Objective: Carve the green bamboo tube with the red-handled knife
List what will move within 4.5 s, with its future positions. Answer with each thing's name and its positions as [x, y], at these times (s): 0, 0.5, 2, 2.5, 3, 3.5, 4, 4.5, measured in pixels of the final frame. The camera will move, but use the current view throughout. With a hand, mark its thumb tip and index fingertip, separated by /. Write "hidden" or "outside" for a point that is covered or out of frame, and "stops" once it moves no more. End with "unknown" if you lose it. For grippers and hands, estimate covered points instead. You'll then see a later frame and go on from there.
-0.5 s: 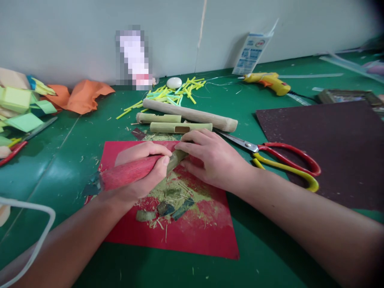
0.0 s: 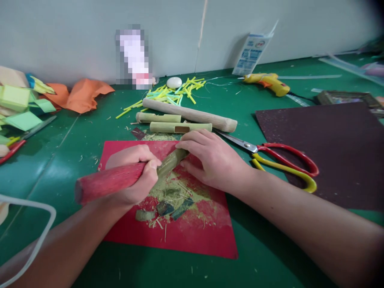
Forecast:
red-handled carving knife: [115, 180] [103, 184] hidden [120, 175] [142, 170] [128, 151] [131, 152] [143, 139]
green bamboo tube: [168, 166] [167, 167] [171, 180] [171, 181] [175, 178] [169, 178] [169, 178] [172, 176]
left hand: [153, 160]/[159, 167] [145, 158]/[153, 163] unknown
right hand: [183, 160]/[176, 151] [184, 162]/[180, 153] [179, 171]/[176, 158] [183, 182]/[181, 169] [181, 180]/[179, 167] stops

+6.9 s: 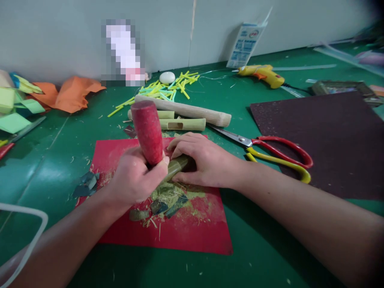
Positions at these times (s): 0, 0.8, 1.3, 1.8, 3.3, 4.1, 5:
red-handled carving knife: [149, 136] [138, 147] [140, 143] [140, 142] [124, 148] [141, 151] [104, 120]
left hand: [164, 158]/[157, 171] [171, 158]/[173, 164] [169, 158]/[163, 172] [162, 158]/[157, 173] [164, 154]/[166, 162] [174, 159]/[172, 167] [146, 136]/[148, 139]
right hand: [174, 178]/[175, 165] [174, 176]/[175, 164] [173, 178]/[175, 165] [175, 178]/[174, 163] [174, 178]/[175, 164] [173, 177]/[177, 165] [171, 168]/[174, 143]

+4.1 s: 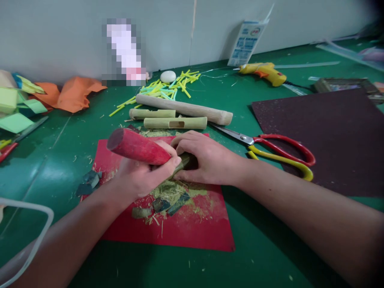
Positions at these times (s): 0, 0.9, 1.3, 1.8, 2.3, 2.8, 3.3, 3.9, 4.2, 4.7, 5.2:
red-handled carving knife: [143, 150] [107, 119] [170, 150] [210, 129] [198, 133] [205, 123] [200, 130] [201, 132] [202, 130] [201, 132] [199, 135]
green bamboo tube: [176, 167] [167, 170] [166, 169] [165, 169] [165, 166] stops
left hand: [176, 158]/[174, 166] [148, 135]/[150, 138] [157, 157]/[159, 148] [155, 178]/[152, 173] [159, 171]/[157, 168] [165, 169]/[160, 163] stops
right hand: [175, 175]/[179, 164] [173, 167]/[176, 142] [117, 172]/[138, 155] [168, 132]/[177, 131] [158, 148]/[166, 140] [162, 138]/[175, 145] [156, 140]/[167, 144] [162, 141]/[168, 144] [164, 141]/[169, 145] [162, 141]/[168, 146] [159, 145]/[165, 154]

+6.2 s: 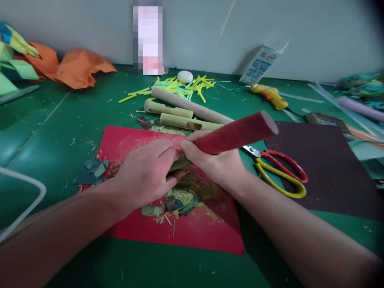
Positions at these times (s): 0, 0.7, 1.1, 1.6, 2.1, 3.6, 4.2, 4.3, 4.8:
red-handled carving knife: [231, 136] [233, 133] [231, 134] [234, 135] [237, 139] [251, 127] [237, 141] [238, 141] [252, 130]
right hand: [180, 144]/[187, 153] [184, 140]/[192, 151] [182, 142]/[192, 152] [185, 142]/[194, 152] [185, 143]/[193, 156] [201, 134]/[208, 148] [185, 144]/[189, 152] [184, 145]/[190, 154] [197, 134]/[208, 148]

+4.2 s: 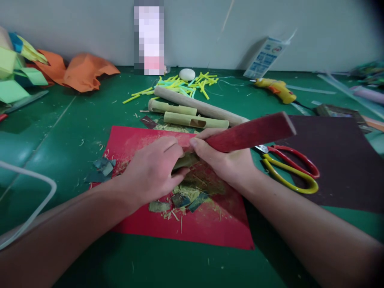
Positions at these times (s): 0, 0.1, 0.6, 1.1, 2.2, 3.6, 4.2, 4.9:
red-handled carving knife: [244, 136] [244, 136] [259, 124] [260, 125] [250, 128] [244, 135] [233, 124] [238, 122]
left hand: [184, 167]/[179, 162] [183, 166]/[178, 162] [184, 165]/[179, 160] [185, 165]/[179, 161] [183, 165]/[178, 162] [184, 165]/[177, 161] [184, 163]/[185, 153] [184, 162]/[179, 158]
right hand: [190, 141]/[194, 149] [190, 142]/[195, 151] [202, 131]/[213, 144] [206, 129]/[213, 143] [199, 133]/[208, 145] [192, 138]/[198, 149] [186, 140]/[192, 147] [191, 137]/[199, 149]

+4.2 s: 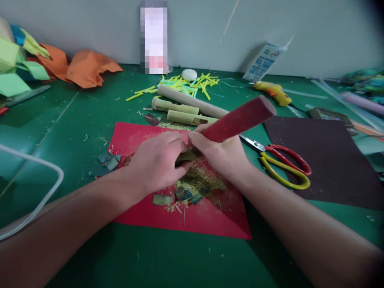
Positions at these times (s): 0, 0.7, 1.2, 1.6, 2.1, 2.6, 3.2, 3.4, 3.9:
red-handled carving knife: [235, 122] [240, 120] [234, 123] [232, 124] [236, 125] [233, 132] [237, 125] [236, 125] [237, 121]
left hand: [187, 159]/[188, 150] [187, 158]/[182, 154] [187, 158]/[185, 150] [187, 156]/[183, 154] [186, 157]/[180, 153] [185, 156]/[180, 152] [185, 155]/[180, 150] [185, 155]/[181, 149] [185, 154]/[179, 153]
right hand: [190, 136]/[196, 143] [195, 134]/[202, 145] [191, 134]/[199, 143] [190, 139]/[201, 151] [191, 133]/[198, 145] [187, 135]/[192, 146] [190, 131]/[194, 143] [190, 132]/[192, 142] [190, 136]/[200, 149]

